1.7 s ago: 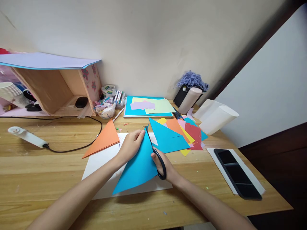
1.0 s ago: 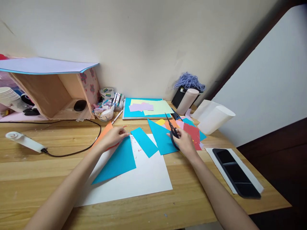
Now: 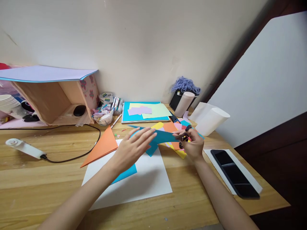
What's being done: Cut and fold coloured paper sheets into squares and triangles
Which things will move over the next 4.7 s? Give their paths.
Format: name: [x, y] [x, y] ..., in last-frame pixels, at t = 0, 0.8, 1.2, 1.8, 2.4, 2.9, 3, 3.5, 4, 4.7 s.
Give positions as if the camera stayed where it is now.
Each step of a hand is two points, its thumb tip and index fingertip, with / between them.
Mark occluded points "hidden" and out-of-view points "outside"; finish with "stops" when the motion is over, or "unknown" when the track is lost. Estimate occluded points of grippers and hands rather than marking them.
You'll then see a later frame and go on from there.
black scissors: [170, 136] [160, 147] [158, 152] stops
folded blue paper sheet: [158, 135] [132, 115] [143, 124] [144, 125] [142, 124] [141, 124] [141, 125] [144, 128] [144, 130] [145, 132]
left hand: [148, 144]/[155, 136] [123, 122]/[125, 126] [132, 128]/[131, 133] [133, 129]/[133, 134] [133, 128]/[131, 135] [131, 127]/[126, 136] [132, 127]/[126, 136] [135, 129]/[129, 138] [135, 130]/[132, 139] [137, 132]/[134, 140]

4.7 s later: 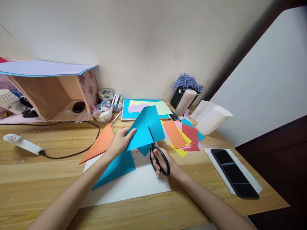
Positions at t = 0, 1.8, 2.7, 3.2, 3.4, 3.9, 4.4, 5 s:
folded blue paper sheet: [144, 130] [145, 136] [139, 149] [139, 151] [139, 152] [140, 153] [140, 155] [140, 157]
left hand: [136, 129]/[133, 138] [141, 133]/[135, 141] [138, 132]/[134, 141] [139, 133]/[135, 143] [140, 133]/[136, 143] stops
right hand: [155, 148]/[152, 157] [154, 146]/[153, 157] [152, 151]/[151, 169] [153, 150]/[152, 171] [151, 151]/[149, 167] [154, 148]/[151, 167] [154, 149]/[153, 170] [151, 150]/[149, 160]

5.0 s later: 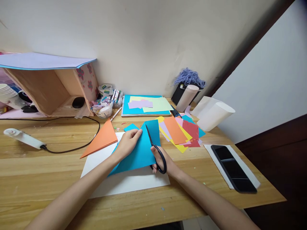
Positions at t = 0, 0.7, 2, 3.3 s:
black scissors: [154, 147] [152, 149] [169, 132] [176, 129]
folded blue paper sheet: [140, 152] [138, 160] [116, 154] [107, 155]
blue paper strip: [131, 127] [131, 127] [131, 127] [148, 157]
blue paper strip: hidden [152, 135] [152, 135] [159, 157]
left hand: [142, 129]/[137, 139] [141, 130]/[136, 139] [126, 128]/[123, 127] [149, 141]/[141, 133]
right hand: [151, 145]/[149, 156] [149, 149]/[144, 156] [165, 131]/[169, 138] [174, 129]/[178, 135]

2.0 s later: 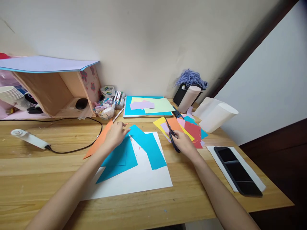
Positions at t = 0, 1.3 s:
black scissors: [171, 134] [178, 130]
folded blue paper sheet: [118, 155] [110, 155]
blue paper strip: [138, 134] [144, 156]
left hand: [128, 129]/[125, 128] [151, 142]/[143, 134]
right hand: [168, 133]/[172, 139] [176, 130]/[180, 136]

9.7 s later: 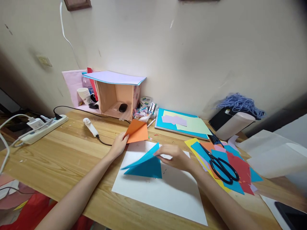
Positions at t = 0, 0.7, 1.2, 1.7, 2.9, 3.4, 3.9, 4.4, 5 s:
folded blue paper triangle: [150, 170] [150, 170] [150, 170] [150, 170] hidden [156, 149] [153, 152] [154, 148] [152, 146]
folded blue paper sheet: hidden [151, 145] [154, 145] [158, 148] [141, 134] [148, 143] [158, 162] [158, 160] [149, 137]
folded orange paper triangle: [137, 132] [144, 135] [149, 137] [152, 142] [142, 145] [154, 162] [157, 171] [159, 170] [156, 157]
left hand: [129, 135]/[133, 134] [140, 145]/[143, 138] [144, 149]/[147, 139] [149, 154]/[150, 140] [134, 140]/[137, 136] [140, 148]/[145, 144] [147, 151]/[152, 149] [147, 155]/[153, 150] [139, 145]/[141, 148]

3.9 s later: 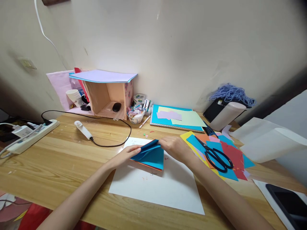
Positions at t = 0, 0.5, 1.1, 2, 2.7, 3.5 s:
folded blue paper triangle: [148, 150] [149, 146] [147, 144] [139, 133] [144, 137] hidden
folded blue paper sheet: [153, 159] [154, 157] [143, 135] hidden hidden hidden
folded orange paper triangle: [153, 168] [155, 167] [151, 154] [147, 139] [150, 142] [151, 137]
left hand: [142, 150]/[147, 147] [141, 153]/[148, 148] [134, 144]/[136, 147] [135, 139]/[138, 147] [138, 143]/[141, 152] [144, 147]/[144, 152]
right hand: [162, 143]/[162, 147] [161, 142]/[158, 143] [162, 155]/[156, 137] [154, 145]/[155, 129] [154, 145]/[153, 133] [145, 150]/[144, 154]

